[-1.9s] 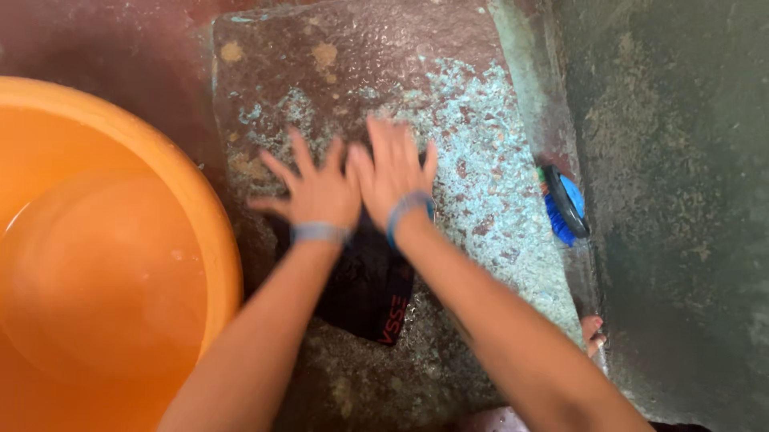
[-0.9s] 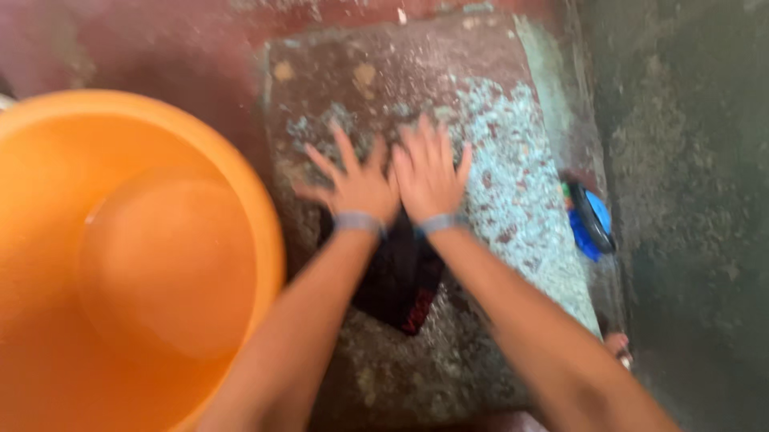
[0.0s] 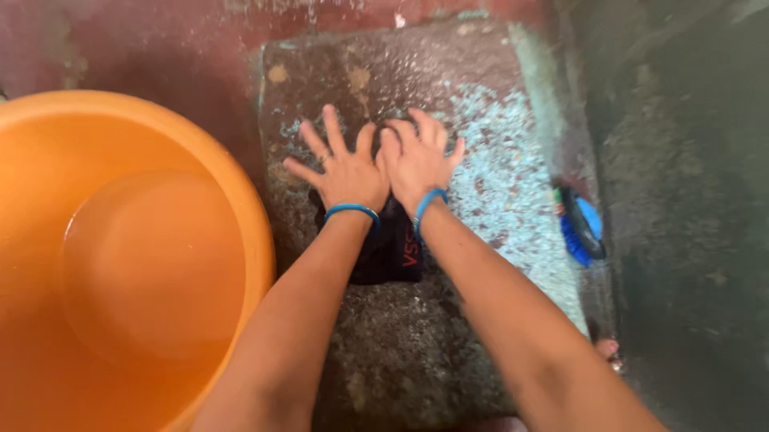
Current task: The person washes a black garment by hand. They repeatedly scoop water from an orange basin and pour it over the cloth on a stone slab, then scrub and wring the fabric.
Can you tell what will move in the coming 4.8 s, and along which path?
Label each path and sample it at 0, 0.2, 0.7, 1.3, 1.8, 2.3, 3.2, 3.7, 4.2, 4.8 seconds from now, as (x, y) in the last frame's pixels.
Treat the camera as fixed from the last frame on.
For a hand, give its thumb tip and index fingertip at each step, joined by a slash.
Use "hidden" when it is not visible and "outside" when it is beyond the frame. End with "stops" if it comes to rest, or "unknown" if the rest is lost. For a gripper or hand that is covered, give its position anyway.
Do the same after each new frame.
black garment with red lettering: (379, 228) (395, 262) (380, 265) (379, 251) (375, 249) (378, 254) (458, 128) (380, 223) (384, 224) (421, 223)
left hand: (378, 155)/(366, 134) (408, 274)/(389, 221) (374, 235)/(370, 240) (372, 213)/(368, 221) (370, 211)/(365, 219) (376, 229)/(369, 218) (296, 47)/(284, 3) (155, 192)/(159, 195) (310, 226)/(342, 236) (147, 225)/(154, 226)
right hand: (390, 141)/(393, 130) (375, 260)/(386, 217) (370, 229)/(382, 243) (366, 203)/(373, 225) (365, 201)/(369, 224) (370, 224)/(376, 214) (462, 287)/(472, 270) (389, 218)/(393, 207) (377, 208)/(396, 210) (457, 242)/(452, 228)

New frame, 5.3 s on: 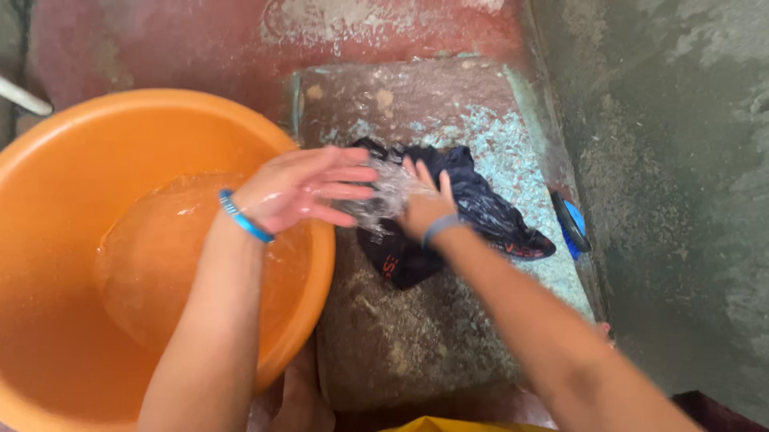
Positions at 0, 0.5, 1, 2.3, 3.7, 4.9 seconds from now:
black garment with red lettering: (442, 214) (427, 224) (427, 245) (425, 210) (411, 212) (426, 230)
left hand: (321, 154)/(354, 161) (251, 173)/(284, 179) (415, 199)/(404, 194) (406, 179)/(389, 156) (412, 177)/(397, 158) (436, 221)/(420, 187)
right hand: (394, 207)/(389, 167) (381, 245)/(380, 207) (419, 210)/(420, 204) (417, 175)/(431, 159) (420, 174)/(430, 167) (419, 229)/(423, 192)

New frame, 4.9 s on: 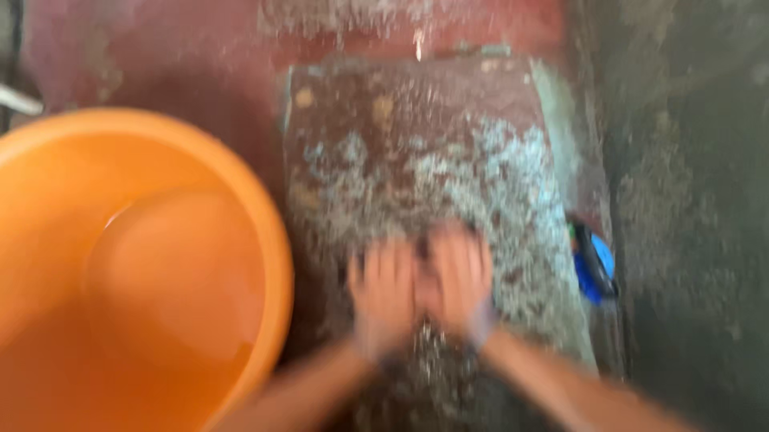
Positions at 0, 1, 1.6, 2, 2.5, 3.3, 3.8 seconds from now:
black garment with red lettering: (418, 264) (418, 279) (412, 230) (419, 309) (417, 281) (414, 265) (414, 260)
left hand: (429, 255)/(414, 214) (424, 277)/(422, 247) (416, 198)/(398, 180) (444, 337)/(417, 289) (418, 262)/(410, 271) (413, 222)/(404, 242) (411, 217)/(405, 232)
right hand: (409, 263)/(420, 218) (411, 284)/(418, 253) (426, 187)/(441, 176) (398, 336)/(413, 277) (410, 258)/(425, 274) (409, 213)/(416, 237) (411, 209)/(417, 231)

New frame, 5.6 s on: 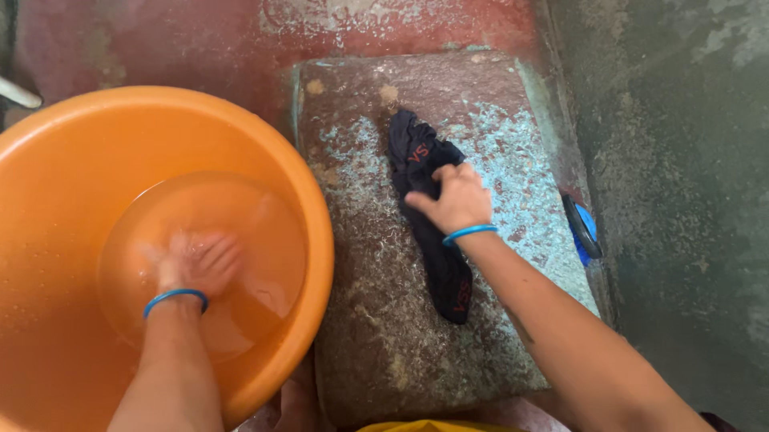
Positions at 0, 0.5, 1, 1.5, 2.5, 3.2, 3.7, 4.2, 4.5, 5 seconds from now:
black garment with red lettering: (430, 216) (480, 172) (444, 195) (438, 204) (434, 253) (426, 276) (412, 288) (414, 275) (406, 224) (404, 219)
left hand: (187, 220)/(221, 225) (228, 107)/(260, 97) (190, 212)/(230, 213) (174, 153)/(175, 157) (441, 188)/(425, 178) (434, 250)/(423, 235) (423, 260)/(412, 244) (433, 267)/(416, 239) (405, 182)/(389, 169) (403, 183)/(387, 166)
right hand: (412, 201)/(438, 179) (548, 110)/(533, 103) (424, 301)/(414, 287) (454, 229)/(438, 207) (436, 199)/(438, 185) (429, 257)/(427, 233) (428, 264)/(422, 242) (427, 266)/(426, 233) (409, 168)/(427, 138) (401, 171)/(421, 140)

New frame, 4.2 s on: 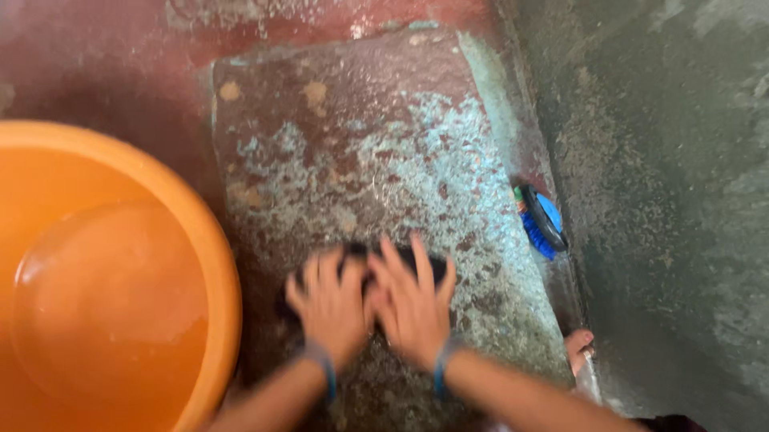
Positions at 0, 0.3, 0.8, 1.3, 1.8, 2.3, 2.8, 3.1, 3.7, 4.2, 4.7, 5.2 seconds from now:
black garment with red lettering: (367, 286) (359, 227) (357, 221) (368, 244) (366, 238) (372, 293) (368, 278) (369, 274) (371, 270) (381, 237) (369, 208) (369, 210)
left hand: (381, 279)/(362, 249) (347, 185)/(333, 170) (345, 186)/(329, 166) (361, 208)/(338, 181) (357, 199)/(337, 186) (372, 267)/(360, 270) (365, 246)/(354, 252) (363, 243)/(354, 251) (368, 241)/(357, 245) (346, 239)/(346, 206) (152, 194)/(167, 172) (181, 207)/(243, 210)
right hand: (372, 281)/(372, 242) (348, 170)/(368, 132) (341, 174)/(363, 135) (363, 196)/(377, 172) (346, 196)/(365, 155) (374, 254)/(375, 272) (372, 231)/(380, 258) (375, 229)/(379, 252) (364, 242)/(370, 244) (407, 219)/(422, 203) (419, 328)/(407, 307) (368, 219)/(361, 207)

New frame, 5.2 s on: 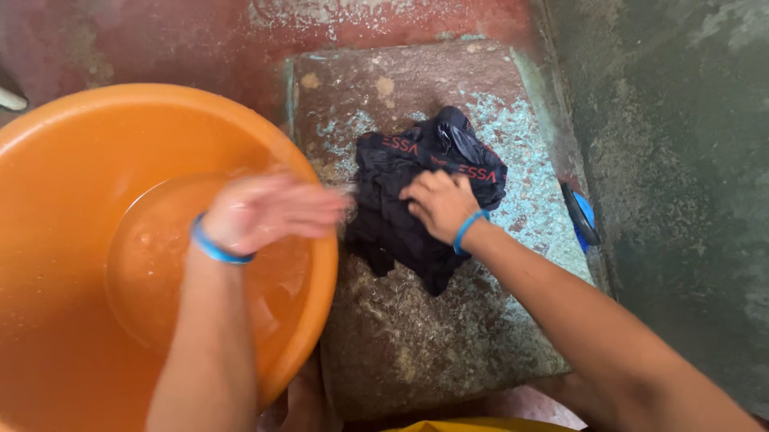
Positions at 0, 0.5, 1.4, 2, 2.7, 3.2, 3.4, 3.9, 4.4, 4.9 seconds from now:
black garment with red lettering: (421, 198) (423, 198) (434, 185) (428, 184) (454, 185) (440, 213) (433, 198) (431, 210) (430, 226) (431, 235)
left hand: (274, 178)/(319, 188) (163, 229)/(186, 222) (198, 203)/(231, 204) (166, 196)/(180, 197) (164, 173)/(181, 173) (354, 175)/(378, 166) (394, 163)/(388, 127) (433, 184)/(422, 167) (435, 188)/(424, 174) (427, 203)/(419, 177)
right hand: (417, 208)/(411, 197) (402, 210)/(406, 176) (538, 188)/(546, 164) (512, 140)/(515, 136) (464, 162)/(471, 156) (429, 195)/(431, 191) (465, 178)/(466, 178) (446, 182)/(449, 178) (436, 186)/(442, 171) (432, 199)/(435, 174)

